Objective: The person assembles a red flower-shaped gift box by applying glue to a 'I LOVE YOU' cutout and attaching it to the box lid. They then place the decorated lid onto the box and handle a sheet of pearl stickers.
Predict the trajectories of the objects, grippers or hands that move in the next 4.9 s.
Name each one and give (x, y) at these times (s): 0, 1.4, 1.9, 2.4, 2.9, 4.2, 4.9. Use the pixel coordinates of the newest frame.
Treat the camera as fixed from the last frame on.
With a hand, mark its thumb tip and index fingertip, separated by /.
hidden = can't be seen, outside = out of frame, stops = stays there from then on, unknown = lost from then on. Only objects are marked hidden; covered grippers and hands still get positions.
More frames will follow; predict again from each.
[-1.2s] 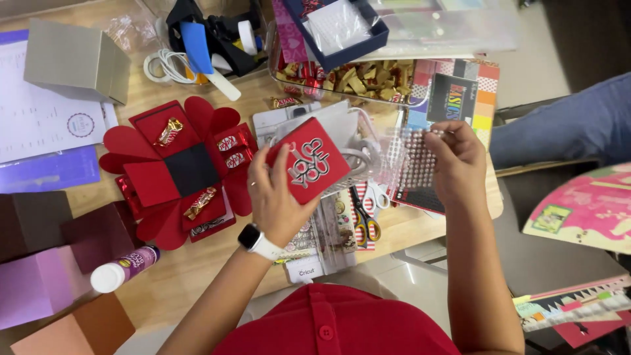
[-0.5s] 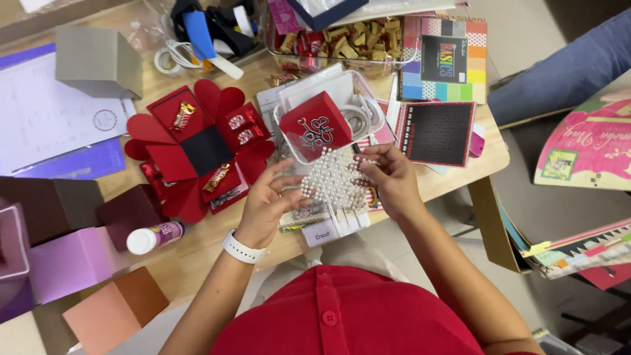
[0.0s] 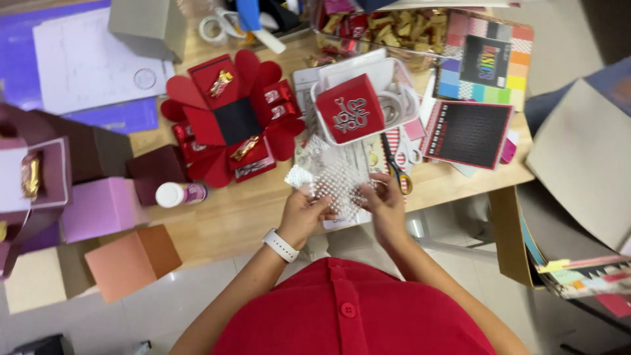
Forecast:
pearl sticker sheet: (335, 184) (298, 178) (287, 155) (308, 172) (290, 157) (304, 172) (276, 148)
black and yellow scissors: (395, 170) (381, 230) (360, 220) (380, 212) (380, 208) (383, 202) (355, 213)
left hand: (328, 197)/(326, 190) (302, 196)/(290, 171) (296, 177)/(279, 151) (313, 192)/(298, 162) (298, 175)/(282, 154) (309, 189)/(298, 171) (285, 169)/(267, 152)
right hand: (368, 185)/(373, 177) (377, 248)/(374, 232) (359, 242)/(349, 222) (378, 232)/(370, 215) (382, 225)/(380, 210) (389, 216)/(385, 205) (356, 231)/(349, 219)

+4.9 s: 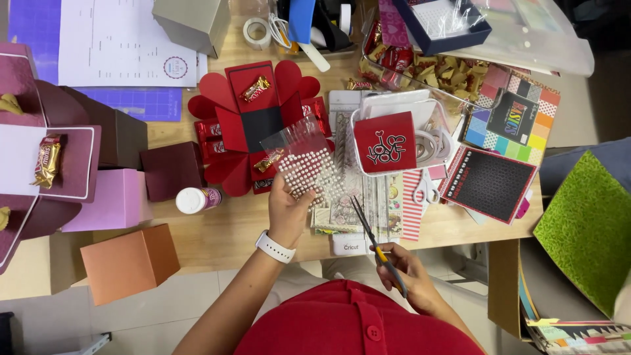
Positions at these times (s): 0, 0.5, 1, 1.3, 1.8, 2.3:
left hand: (315, 192)/(299, 172) (316, 197)/(298, 177) (317, 205)/(301, 182) stops
right hand: (378, 268)/(370, 253) (369, 270)/(363, 248) (367, 265)/(360, 245) (368, 265)/(361, 245) (368, 270)/(363, 246) (363, 267)/(361, 247)

